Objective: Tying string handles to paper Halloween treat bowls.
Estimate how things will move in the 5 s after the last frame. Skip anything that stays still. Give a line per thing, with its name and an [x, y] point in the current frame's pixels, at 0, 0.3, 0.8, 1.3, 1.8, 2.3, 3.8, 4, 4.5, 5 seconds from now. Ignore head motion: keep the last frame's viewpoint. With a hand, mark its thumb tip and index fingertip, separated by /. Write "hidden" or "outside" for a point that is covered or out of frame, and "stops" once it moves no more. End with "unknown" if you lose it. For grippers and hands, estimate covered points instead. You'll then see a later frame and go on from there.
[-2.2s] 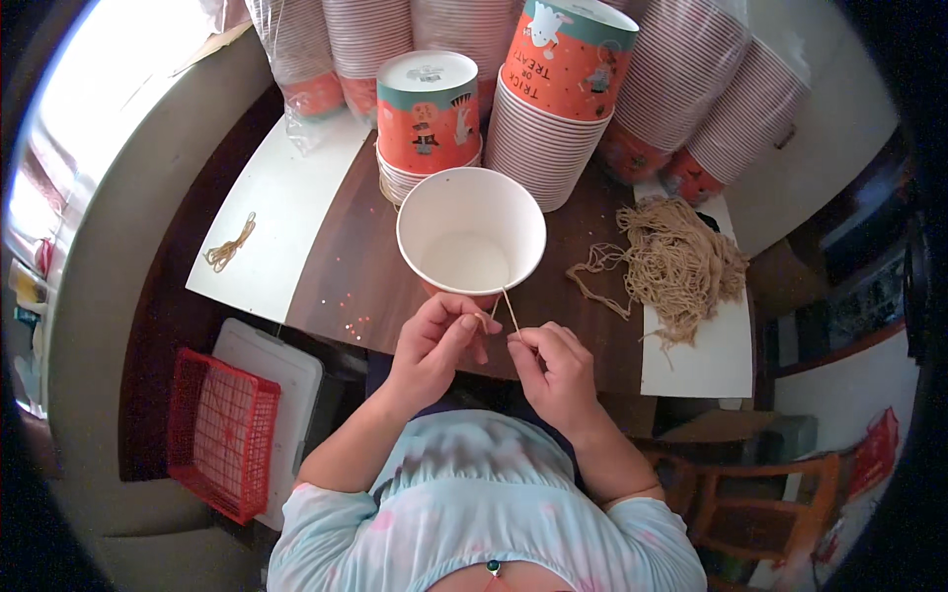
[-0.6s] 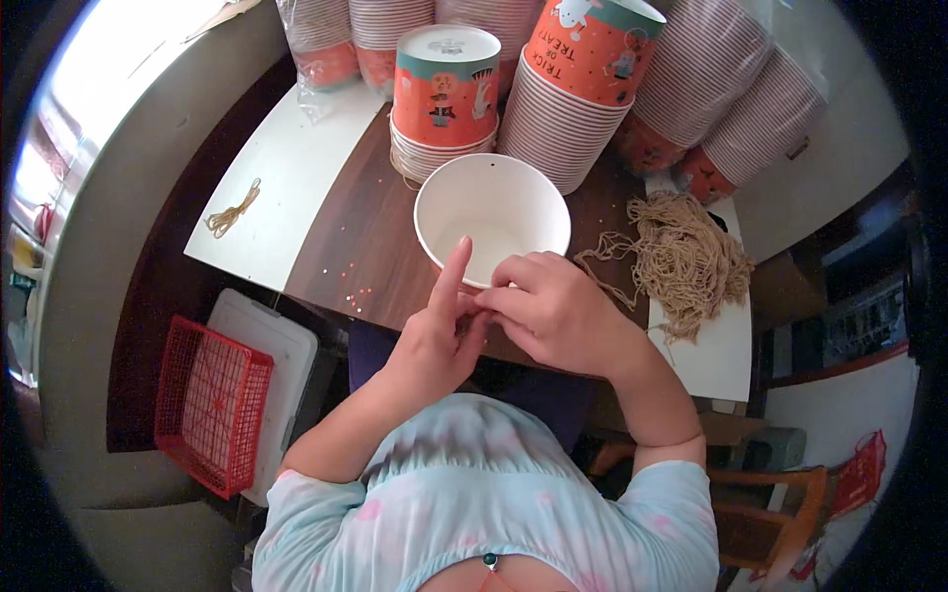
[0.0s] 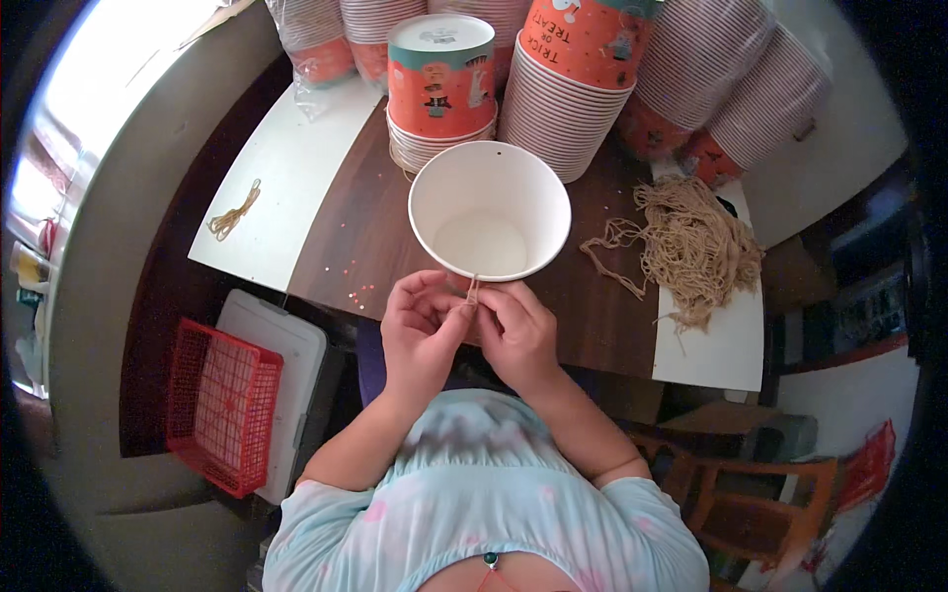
orange Halloween paper bowl: [489, 215] [458, 216] [455, 214] [456, 221] [441, 224] [436, 221] [493, 301] [493, 301] [493, 301] [496, 272]
piece of tan twine: [474, 290] [464, 297] [470, 290] [464, 301] [472, 303] [445, 303] [489, 214] [475, 236] [502, 309] [437, 249]
left hand: [465, 306]/[438, 274] [455, 308]/[432, 284] [460, 316]/[461, 296] [457, 322]/[452, 316] [451, 323]/[448, 320] [453, 347]/[457, 345] [475, 222]/[464, 259] [422, 241]/[419, 278] [451, 235]/[457, 251] [407, 256]/[413, 247]
right hand: [477, 310]/[476, 293] [473, 308]/[466, 302] [479, 297]/[466, 296] [479, 294]/[465, 294] [496, 283]/[488, 289] [463, 333]/[450, 309] [476, 245]/[451, 207] [527, 222]/[523, 231] [434, 245]/[422, 225] [440, 249]/[447, 256]

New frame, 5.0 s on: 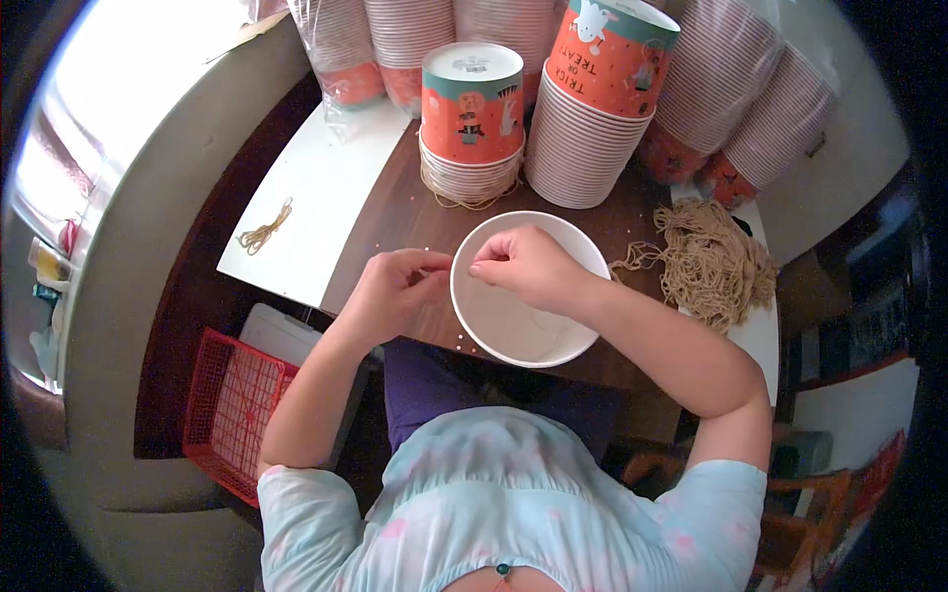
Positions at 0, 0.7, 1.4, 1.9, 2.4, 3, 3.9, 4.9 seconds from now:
orange Halloween paper bowl: [527, 293] [546, 286] [529, 262] [549, 294] [553, 282] [550, 285] [543, 292] [480, 280]
piece of tan twine: [471, 271] [610, 281] [578, 237] [510, 298] [501, 314] [491, 287] [543, 312] [483, 297]
left hand: [442, 277]/[447, 268] [466, 298]/[466, 290] [449, 317]/[455, 323] [484, 323]/[500, 315] [480, 316]/[505, 319] [458, 314]/[451, 284] [468, 361]/[453, 319] [467, 374]/[456, 360]
right hand: [474, 270]/[479, 277] [481, 286]/[480, 288] [526, 347]/[531, 317] [496, 316]/[513, 299] [511, 348]/[504, 329] [501, 343]/[464, 290] [518, 373]/[521, 365] [494, 379]/[477, 367]

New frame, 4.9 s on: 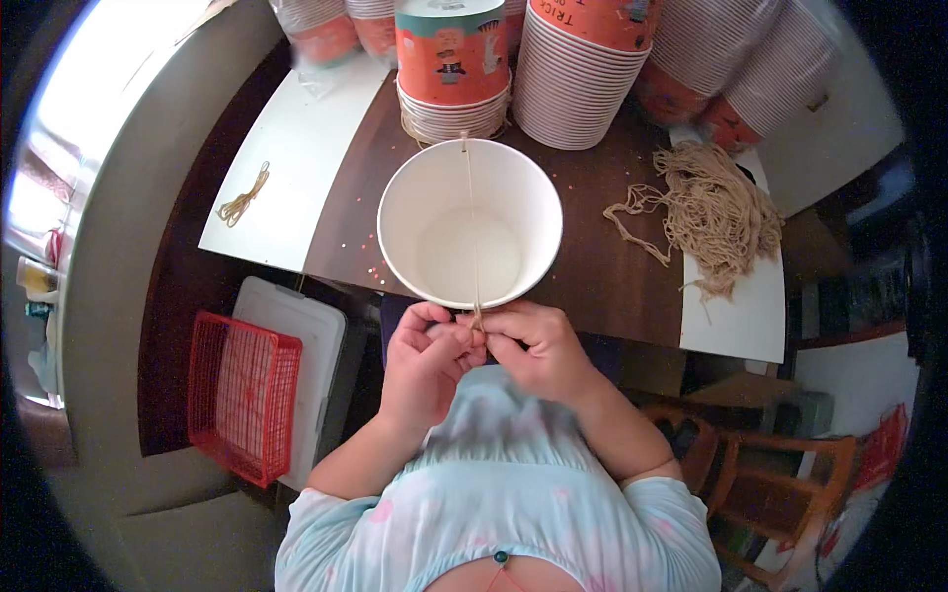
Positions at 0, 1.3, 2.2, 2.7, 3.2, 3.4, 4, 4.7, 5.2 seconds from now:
orange Halloween paper bowl: [470, 225] [458, 220] [468, 217] [486, 214] [480, 208] [482, 205] [474, 199] stops
piece of tan twine: [474, 244] [461, 237] [474, 235] [490, 226] [511, 269] [504, 264] [500, 262] [498, 251] [505, 247]
left hand: [461, 330]/[448, 315] [476, 324]/[474, 312] [473, 325]/[472, 319] [490, 323]/[491, 316] [461, 311]/[499, 252] [474, 279]/[528, 215] [468, 272]/[473, 254] [476, 256]/[500, 225] [489, 259]/[504, 224]
right hand: [491, 334]/[472, 322] [495, 313]/[481, 311] [508, 299]/[500, 296] [524, 295]/[541, 290] [530, 295]/[541, 288] [538, 296]/[553, 271] [521, 287]/[536, 258] [521, 256]/[526, 252] [523, 252]/[530, 250]

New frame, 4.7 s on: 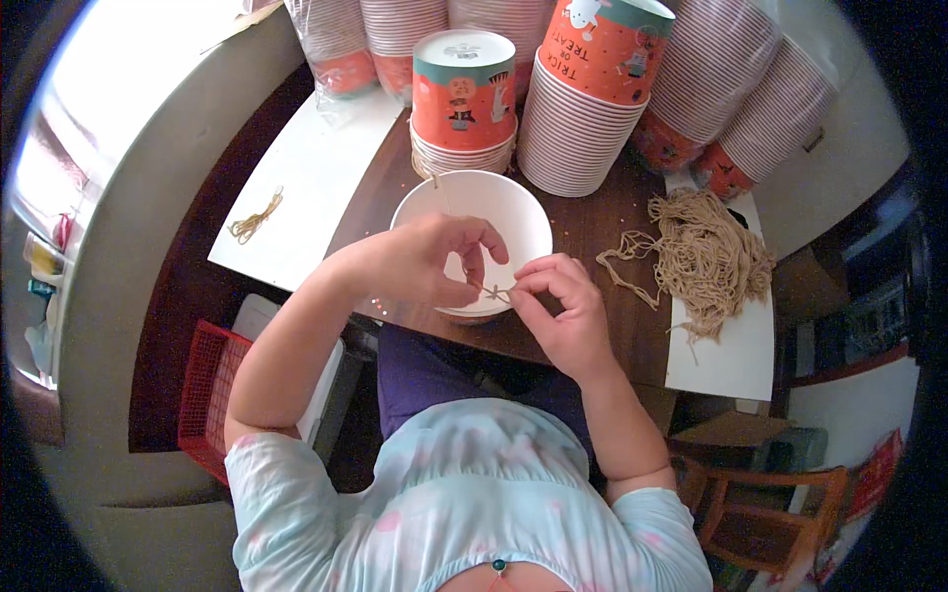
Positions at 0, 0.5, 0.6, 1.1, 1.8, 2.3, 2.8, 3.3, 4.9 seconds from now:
orange Halloween paper bowl: [471, 244] [471, 245] [474, 247] [460, 255] [456, 268] [459, 303] [464, 267] [449, 122] [465, 94]
piece of tan twine: [493, 292] [500, 288] [496, 285] [499, 301] [499, 307] [476, 285] [478, 307] hidden [463, 191]
left hand: [473, 295]/[497, 267] [485, 298]/[501, 266] [478, 289]/[496, 257] [482, 316]/[504, 280] [467, 307]/[489, 291] [430, 255]/[420, 228] [436, 324]/[448, 328] [306, 212]/[359, 182] [372, 455]/[374, 458]
right hand: [515, 297]/[519, 293] [517, 293]/[523, 292] [519, 294]/[526, 292] [538, 300]/[539, 302] [539, 308]/[547, 287] [517, 322]/[529, 325] [522, 248]/[527, 224] [478, 242]/[433, 236] [629, 502]/[631, 510]

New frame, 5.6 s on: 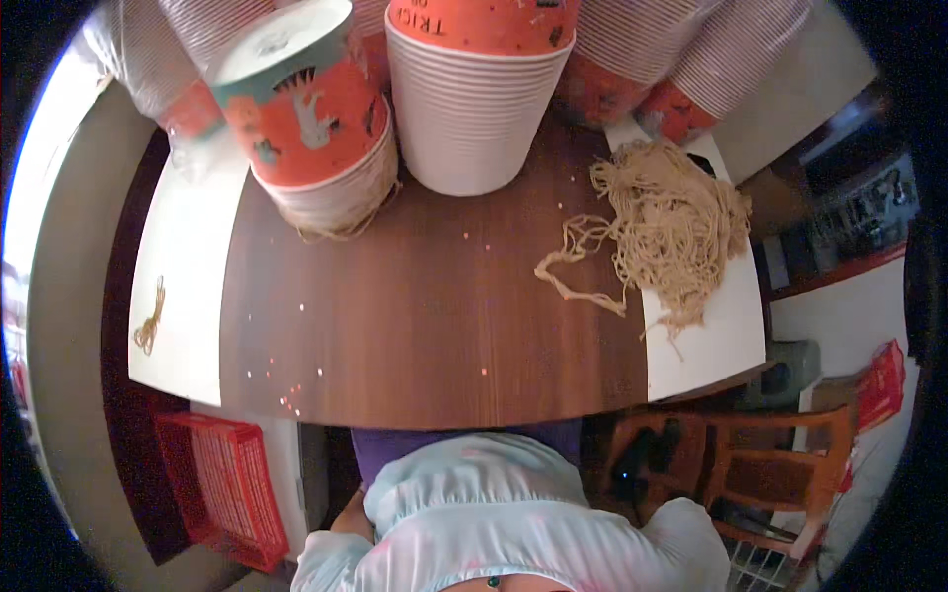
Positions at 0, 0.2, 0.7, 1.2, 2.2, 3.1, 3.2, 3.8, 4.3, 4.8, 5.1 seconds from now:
orange Halloween paper bowl: [481, 24] [481, 24] [481, 24] [481, 24] outside [539, 238] [463, 296] [413, 372] stops
piece of tan twine: hidden hidden hidden hidden hidden hidden hidden [599, 173] [703, 92] [819, 161] [766, 289]
left hand: [353, 461]/[356, 463] [344, 432]/[347, 435] [338, 434]/[340, 438] [349, 424]/[352, 428] [531, 71]/outside [416, 259]/[433, 168] [332, 288]/[361, 222] [313, 353]/[281, 279] [738, 139]/[715, 112] [658, 192]/[652, 168] [733, 354]/[720, 318]
right hand: [645, 502]/[644, 507] [639, 495]/[640, 500] [635, 503]/[639, 510] [686, 520]/[689, 526] outside [626, 299]/[601, 281] [546, 354]/[531, 348] [604, 208]/[598, 205] [699, 74]/[696, 106] unknown

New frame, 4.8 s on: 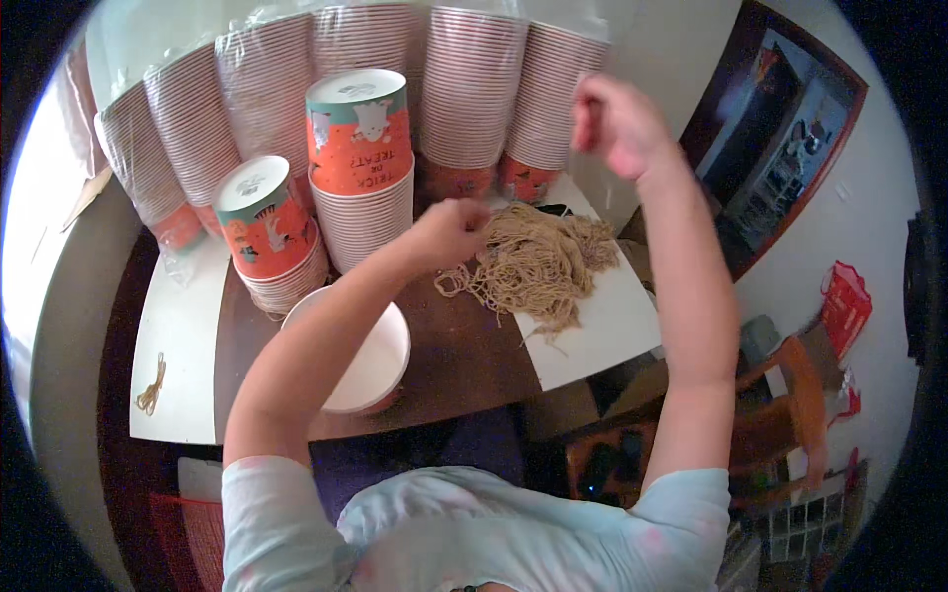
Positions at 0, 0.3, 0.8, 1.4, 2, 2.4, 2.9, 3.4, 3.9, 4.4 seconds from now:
orange Halloween paper bowl: [363, 355] [363, 355] [363, 355] [363, 355] [363, 355] [363, 355] [363, 355] [365, 352] [398, 360] [402, 339]
piece of tan twine: [563, 166] [508, 252] [465, 316] [468, 332] [411, 435] [392, 422] [400, 421] [433, 417] [434, 309] [459, 388]
left hand: [487, 240]/[486, 227] [495, 292]/[501, 283] [435, 389]/[443, 374] [473, 412]/[473, 404] [386, 424]/[387, 416] [354, 395]/[361, 380] [369, 393]/[380, 396] [311, 318]/[310, 301] [320, 349]/[330, 343] [335, 358]/[342, 352]
right hand: [578, 80]/[576, 99] [523, 179]/[511, 199] [516, 253]/[507, 274] [511, 273]/[503, 294] [392, 423]/[372, 387] [374, 382]/[369, 371] [386, 390]/[381, 379] [346, 315]/[352, 317] [349, 342]/[352, 345] [348, 348]/[351, 350]

